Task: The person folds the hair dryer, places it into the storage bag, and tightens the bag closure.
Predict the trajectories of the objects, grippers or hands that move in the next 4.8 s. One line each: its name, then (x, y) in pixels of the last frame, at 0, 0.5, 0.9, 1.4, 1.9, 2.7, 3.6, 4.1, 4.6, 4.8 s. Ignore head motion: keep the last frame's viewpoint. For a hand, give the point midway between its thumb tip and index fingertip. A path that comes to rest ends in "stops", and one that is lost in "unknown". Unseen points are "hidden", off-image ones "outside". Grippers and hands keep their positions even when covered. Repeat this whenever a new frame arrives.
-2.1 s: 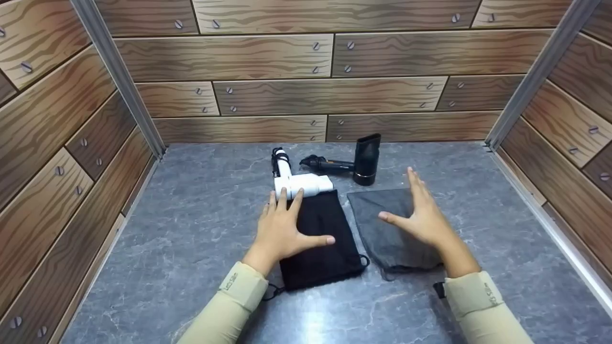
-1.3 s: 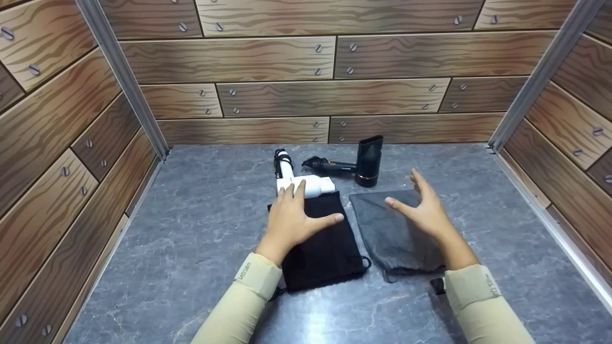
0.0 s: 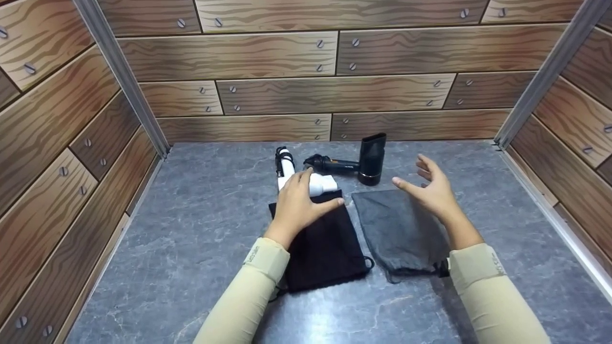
left hand: (334, 188) (340, 182) (342, 181) (345, 183) (346, 183) (347, 182) (347, 184) (343, 182) stops
right hand: (414, 172) (412, 173) (409, 174) (404, 173) (400, 171) (390, 168) (382, 166) stops

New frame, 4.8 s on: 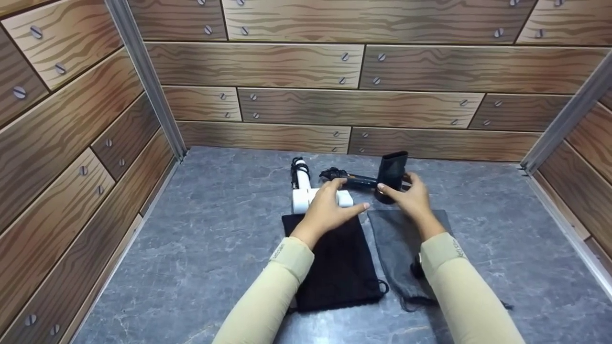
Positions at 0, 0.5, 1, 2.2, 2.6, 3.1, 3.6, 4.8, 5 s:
black folding hair dryer: (385, 181) (385, 180) (385, 179) (389, 181) (391, 179) (396, 181) (401, 182) (394, 186) (394, 185)
left hand: (364, 196) (368, 194) (365, 196) (366, 198) (358, 191) (344, 183) (338, 180) stops

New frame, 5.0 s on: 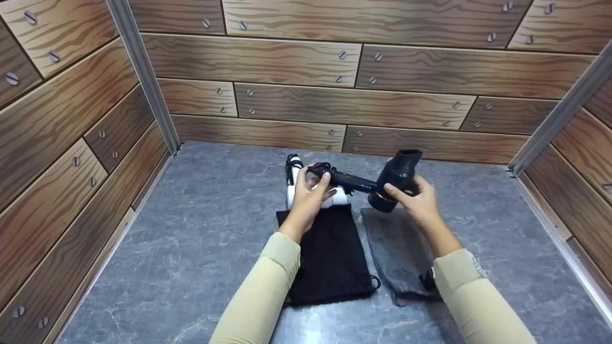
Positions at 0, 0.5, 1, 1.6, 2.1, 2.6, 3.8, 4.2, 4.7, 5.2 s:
black folding hair dryer: (388, 183) (383, 183) (382, 183) (381, 187) (380, 192) (382, 196) (365, 213) (366, 215) (367, 219) (375, 222)
left hand: (331, 175) (326, 175) (324, 174) (325, 177) (328, 182) (333, 187) (349, 193) (351, 193) (350, 197) (356, 200)
right hand: (397, 186) (394, 187) (395, 186) (395, 186) (393, 191) (396, 193) (378, 217) (378, 218) (378, 222) (387, 223)

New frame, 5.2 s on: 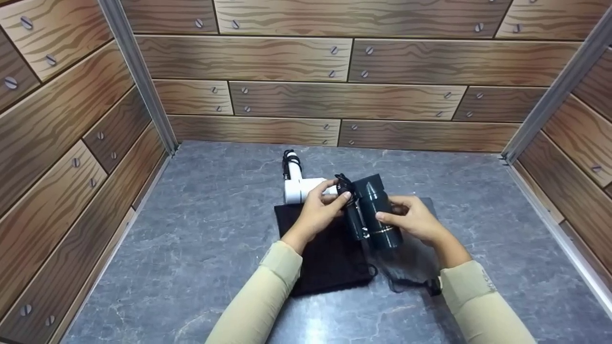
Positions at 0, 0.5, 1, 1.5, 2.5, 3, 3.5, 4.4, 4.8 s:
black folding hair dryer: (371, 212) (378, 211) (391, 201) (407, 193) (415, 189) (405, 188) (413, 194) (431, 207) (433, 216)
gray drawstring storage bag: (405, 246) (405, 246) (405, 246) (405, 246) (405, 246) (412, 241) (416, 242) (399, 223) (397, 222)
left hand: (352, 191) (356, 191) (367, 200) (383, 213) (415, 269) (415, 275) (416, 247) (398, 216) (394, 212)
right hand: (382, 212) (390, 212) (404, 203) (423, 196) (428, 194) (420, 193) (427, 195) (451, 209) (452, 216)

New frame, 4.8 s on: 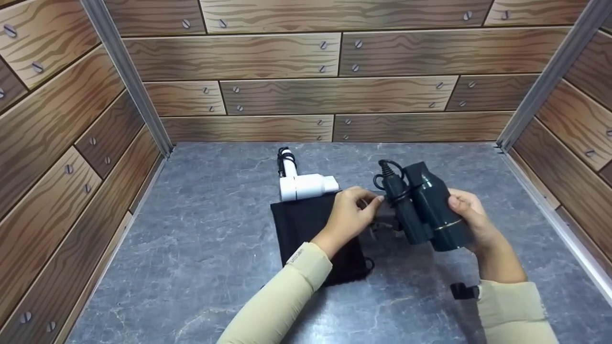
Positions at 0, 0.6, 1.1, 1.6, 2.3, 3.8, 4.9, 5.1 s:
black folding hair dryer: (427, 206) (431, 211) (428, 216) (426, 224) (416, 226) (398, 219) (396, 224) (398, 228)
gray drawstring storage bag: (390, 214) (387, 213) (384, 212) (385, 194) (380, 188) (376, 189) (376, 193) (377, 194)
left hand: (389, 204) (384, 202) (380, 200) (377, 198) (380, 201) (388, 206) stops
right hand: (445, 206) (446, 207) (442, 213) (437, 221) (423, 219) (404, 218) (399, 229) (401, 236)

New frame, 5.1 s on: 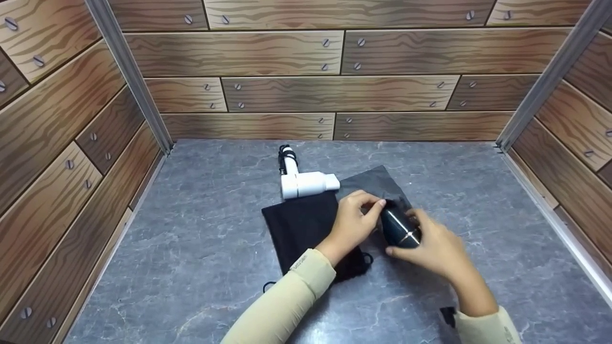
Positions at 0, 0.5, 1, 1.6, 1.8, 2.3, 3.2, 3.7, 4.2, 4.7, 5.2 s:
black folding hair dryer: (400, 226) (403, 231) (401, 229) (399, 221) (398, 219) (399, 216) (390, 217) (388, 218) hidden hidden hidden
gray drawstring storage bag: (379, 192) (380, 192) (379, 192) (379, 189) (379, 188) (376, 187) (373, 190) (374, 190) (371, 193) (367, 198) (366, 200)
left hand: (390, 206) (391, 206) (392, 207) (398, 211) (399, 212) (398, 212) (391, 208) (391, 213) (374, 228) (361, 239) (352, 241)
right hand: (402, 234) (418, 246) (415, 241) (407, 230) (404, 228) (404, 217) (401, 219) (406, 223) (404, 223) (397, 231) (399, 236)

